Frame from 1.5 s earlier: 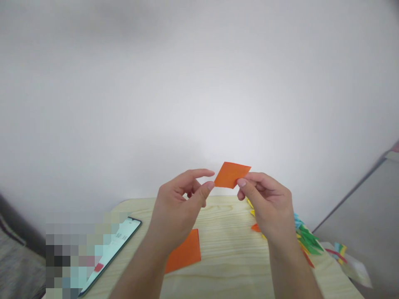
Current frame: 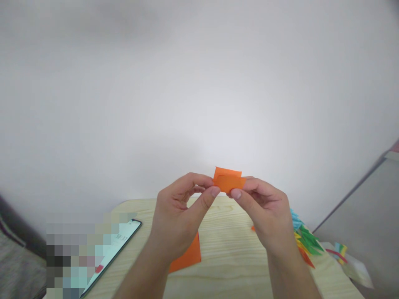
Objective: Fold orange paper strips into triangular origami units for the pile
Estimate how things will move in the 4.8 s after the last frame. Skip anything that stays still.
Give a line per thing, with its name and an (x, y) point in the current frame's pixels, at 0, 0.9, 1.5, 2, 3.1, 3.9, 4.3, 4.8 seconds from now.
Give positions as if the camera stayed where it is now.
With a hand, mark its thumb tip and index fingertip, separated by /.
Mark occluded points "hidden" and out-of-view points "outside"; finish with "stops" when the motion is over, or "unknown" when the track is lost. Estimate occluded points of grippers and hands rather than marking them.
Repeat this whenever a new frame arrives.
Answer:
small orange origami paper: (228, 180) (230, 197) (229, 202) (227, 200) (222, 207) (227, 192) stops
left hand: (219, 190)/(215, 188) (219, 196)/(220, 192) (220, 201)/(222, 205) (220, 200)/(222, 200) (219, 199)/(214, 210) (221, 195)/(210, 210) (219, 196)/(208, 211) (219, 199)/(211, 216)
right hand: (234, 192)/(233, 194) (232, 194)/(232, 193) (232, 194)/(232, 193) (234, 193)/(234, 191) (229, 199)/(228, 202) (235, 186)/(234, 188) (236, 186)/(235, 190) (237, 189)/(236, 181)

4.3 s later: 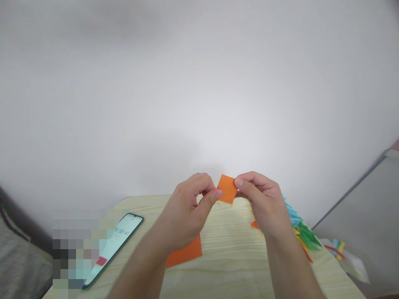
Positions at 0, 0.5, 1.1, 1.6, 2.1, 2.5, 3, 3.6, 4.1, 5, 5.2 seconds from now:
small orange origami paper: (227, 189) (229, 188) (229, 243) outside outside outside outside outside outside outside outside
left hand: (219, 190)/(208, 205) (219, 193)/(211, 209) (221, 260)/(226, 255) outside outside outside outside outside outside outside outside
right hand: (236, 180)/(235, 184) (237, 183)/(236, 176) (237, 265)/(241, 262) outside outside outside outside outside outside outside outside

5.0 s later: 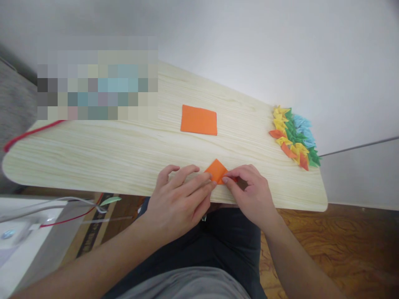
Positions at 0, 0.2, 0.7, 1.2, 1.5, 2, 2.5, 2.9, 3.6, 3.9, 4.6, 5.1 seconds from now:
small orange origami paper: (216, 173) (216, 172) (216, 172) (216, 172) (216, 172) (217, 173) (217, 176) (216, 176) (216, 177) (216, 177) (218, 182) (218, 182)
left hand: (209, 193)/(216, 186) (209, 193)/(217, 186) (209, 192)/(217, 186) (209, 194)/(219, 186) (210, 194)/(218, 187) (212, 194)/(219, 188) (216, 201)/(222, 190) (216, 203)/(223, 191) (216, 202)/(222, 191) (217, 203)/(222, 191) (205, 199)/(223, 189) (210, 193)/(220, 186)
right hand: (226, 180)/(225, 179) (226, 179)/(226, 179) (226, 178)/(227, 180) (227, 177)/(227, 180) (227, 178)/(227, 180) (228, 178)/(229, 179) (228, 180)/(225, 175) (230, 177)/(229, 177) (233, 176)/(232, 176) (233, 174)/(232, 174) (225, 182)/(223, 178) (226, 183)/(222, 177)

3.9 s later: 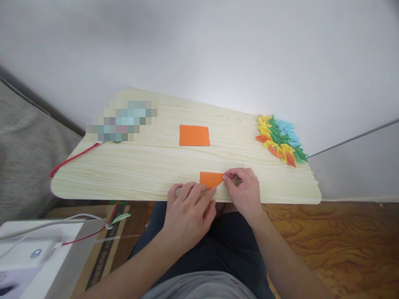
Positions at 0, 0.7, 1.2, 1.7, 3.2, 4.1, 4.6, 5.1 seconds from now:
left hand: (213, 201)/(217, 191) (203, 198)/(217, 189) (207, 193)/(214, 186) (205, 192)/(214, 185) (201, 188)/(213, 187) (203, 192)/(217, 188) (203, 194)/(217, 190) (204, 202)/(217, 195)
right hand: (226, 176)/(225, 176) (220, 184)/(217, 180) (221, 184)/(216, 180) (220, 185)/(217, 177) (218, 182)/(217, 184) stops

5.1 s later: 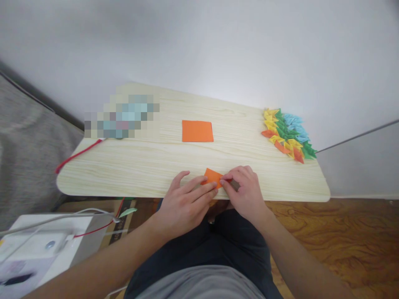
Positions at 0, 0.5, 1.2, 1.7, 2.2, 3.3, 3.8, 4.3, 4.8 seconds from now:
left hand: (208, 199)/(221, 192) (214, 196)/(222, 187) (214, 193)/(222, 186) (213, 194)/(221, 187) (213, 192)/(219, 188) (210, 190)/(217, 185) stops
right hand: (224, 181)/(223, 183) (223, 175)/(224, 170) (224, 175)/(224, 174) (229, 172)/(226, 171) (228, 172)/(225, 171) (220, 175)/(218, 173) stops

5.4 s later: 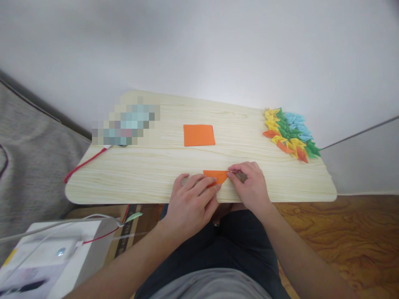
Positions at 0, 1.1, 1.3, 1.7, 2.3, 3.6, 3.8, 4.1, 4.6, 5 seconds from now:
left hand: (216, 195)/(223, 189) (203, 192)/(215, 188) (207, 191)/(218, 189) (211, 189)/(214, 192) (214, 183)/(212, 184) (211, 182)/(213, 182) stops
right hand: (231, 173)/(229, 171) (222, 182)/(220, 178) (222, 186)/(221, 177) (221, 187)/(221, 187) (220, 188)/(221, 189) (219, 187)/(220, 187) (218, 187)/(220, 187) (218, 187)/(220, 186) (221, 191)/(220, 186) (221, 187)/(221, 186)

